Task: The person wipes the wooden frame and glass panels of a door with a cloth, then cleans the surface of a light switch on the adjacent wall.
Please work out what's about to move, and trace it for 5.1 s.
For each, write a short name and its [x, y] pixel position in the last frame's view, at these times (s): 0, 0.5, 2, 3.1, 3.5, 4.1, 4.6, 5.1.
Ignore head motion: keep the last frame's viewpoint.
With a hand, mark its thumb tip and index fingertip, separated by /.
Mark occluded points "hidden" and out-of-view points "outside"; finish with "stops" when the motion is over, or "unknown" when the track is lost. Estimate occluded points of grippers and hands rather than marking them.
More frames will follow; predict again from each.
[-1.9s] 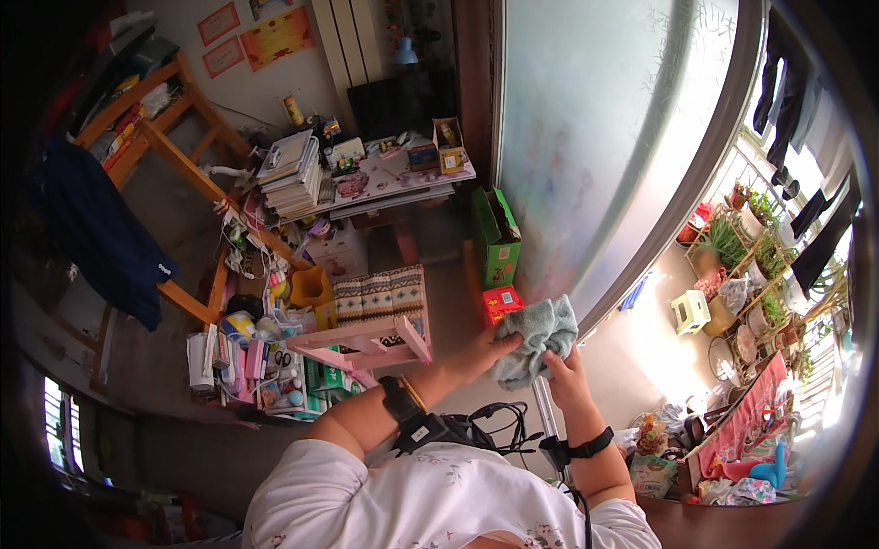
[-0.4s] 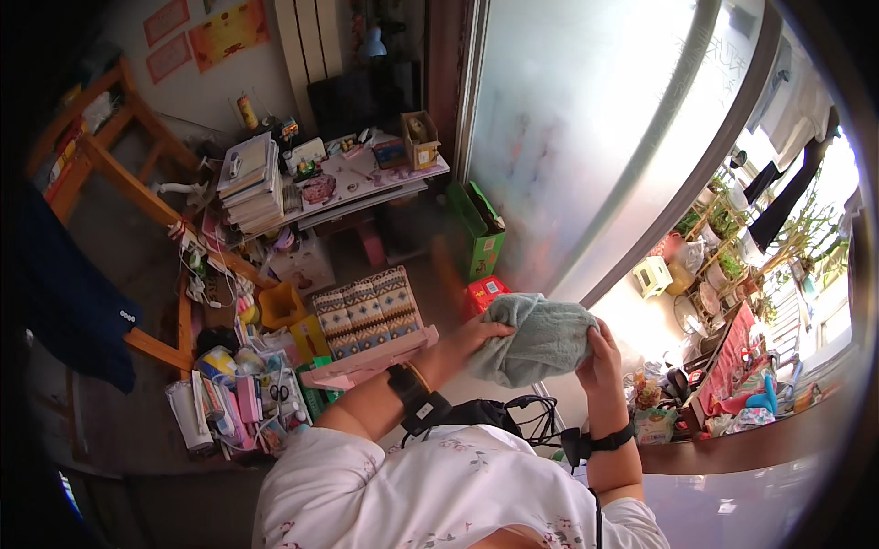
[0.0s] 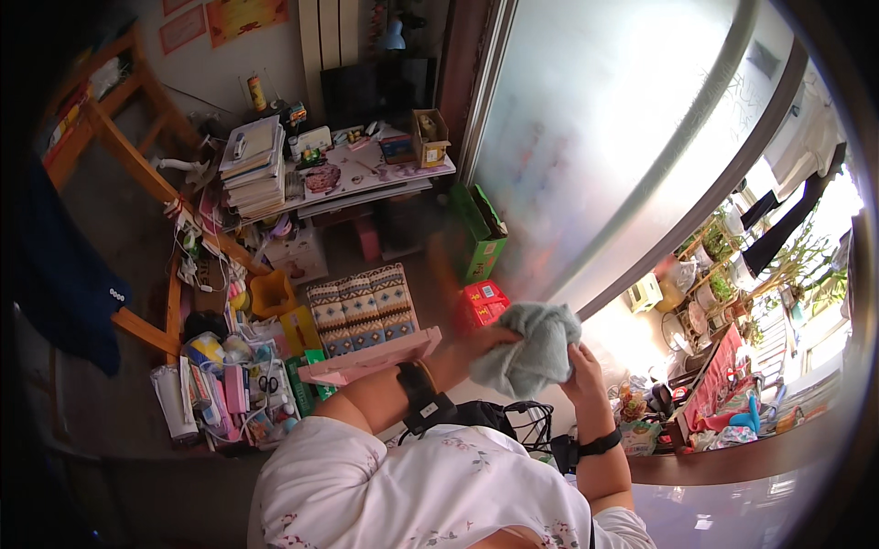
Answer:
pale green cloth: [529, 349] [529, 325] [548, 360] [540, 347] [543, 335] [537, 358] [571, 360] [626, 336]
left hand: [517, 339]/[533, 328] [510, 319]/[520, 299] [519, 333]/[539, 329] [531, 332]/[540, 323] [517, 315]/[521, 306] [526, 351]/[545, 341] [570, 326]/[585, 344] [626, 327]/[628, 327]
right hand: [570, 344]/[559, 335] [594, 334]/[575, 322] [596, 347]/[584, 337] [558, 343]/[559, 319] [557, 344]/[573, 310] [541, 375]/[566, 331] [585, 369]/[595, 345] [621, 341]/[638, 326]

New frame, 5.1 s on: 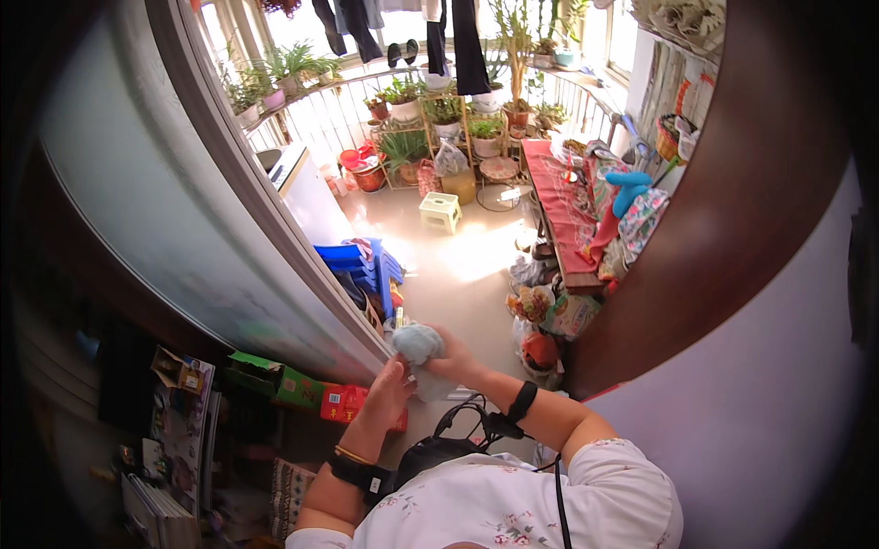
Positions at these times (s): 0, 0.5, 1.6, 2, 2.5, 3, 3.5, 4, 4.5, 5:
pale green cloth: [418, 351] [357, 375] outside outside hidden hidden hidden hidden hidden hidden
left hand: [399, 362]/[408, 347] [338, 392]/[341, 379] outside outside unknown
right hand: [418, 364]/[418, 327] [367, 391]/[349, 349] outside/[284, 545] outside unknown

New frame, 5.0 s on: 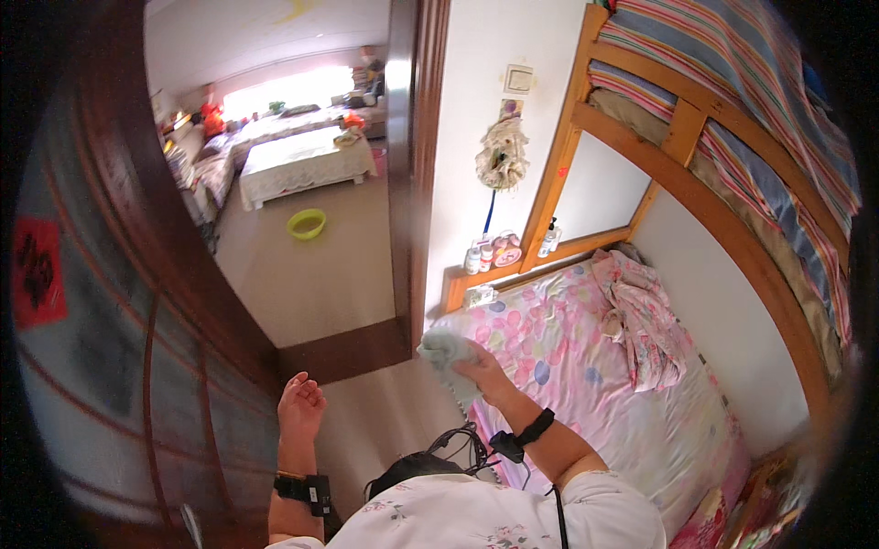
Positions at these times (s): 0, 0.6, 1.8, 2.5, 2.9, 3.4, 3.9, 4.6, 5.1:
pale green cloth: [446, 357] [502, 184] outside outside outside [431, 119] [417, 237] [415, 255] [412, 280]
left hand: [296, 383]/[302, 376] [323, 261]/[330, 258] [381, 161]/[389, 156] [433, 161]/[437, 130] [420, 153]/[427, 122] [384, 116]/[409, 95] [383, 112]/[402, 91] [403, 125]/[401, 93] [393, 128]/[406, 101]
right hand: [453, 364]/[451, 342] [507, 192]/[512, 177] outside outside outside [423, 141]/[419, 120] [412, 252]/[415, 237] [399, 262]/[415, 252] [405, 281]/[419, 281]

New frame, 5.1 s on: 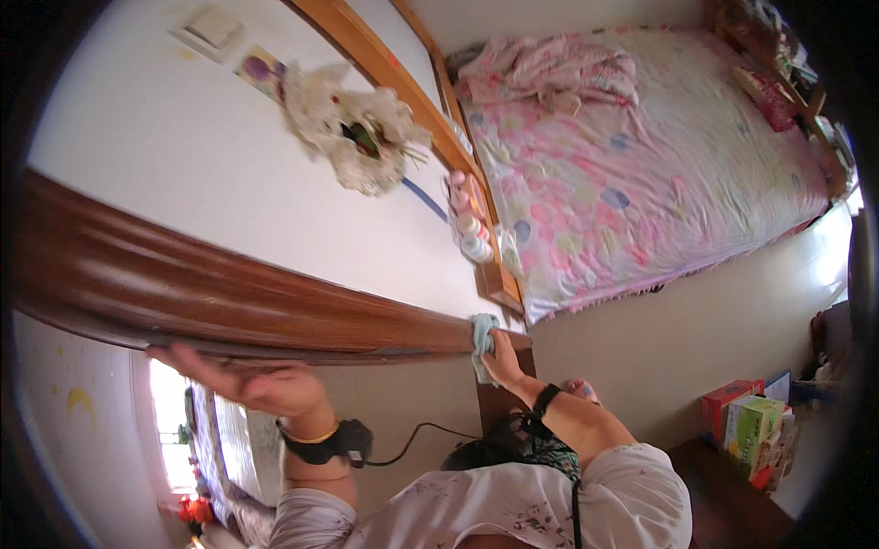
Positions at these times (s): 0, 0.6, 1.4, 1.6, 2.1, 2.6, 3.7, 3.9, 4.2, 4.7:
pale green cloth: [482, 343] [336, 119] [253, 78] [263, 20] [262, 26] [216, 49] [172, 71] [210, 22] [171, 78] [186, 51]
left hand: [247, 403]/[168, 344] [285, 374]/[219, 334] [273, 375]/[213, 370] [286, 288]/[255, 276] [273, 119]/[250, 93] [260, 125]/[236, 107] [263, 127]/[235, 105] [268, 135]/[233, 104] [266, 121]/[237, 104] [266, 123]/[232, 100]
right hand: [482, 354]/[484, 334] [359, 164]/[350, 100] [301, 79]/[271, 51] [282, 44]/[264, 12] [291, 44]/[262, 21] [250, 68]/[217, 49] [222, 55]/[183, 57] [239, 30]/[210, 28] [217, 55]/[188, 59] [228, 43]/[200, 42]

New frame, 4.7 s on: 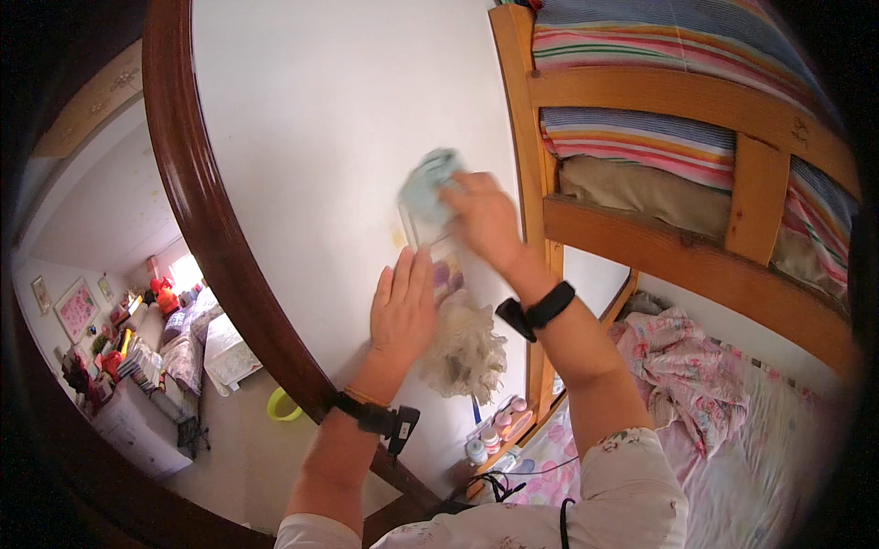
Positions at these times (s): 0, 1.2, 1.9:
pale green cloth: [430, 188] [411, 206] [471, 240]
right hand: [458, 213]/[442, 193] [444, 217]/[430, 204] [482, 271]/[482, 244]

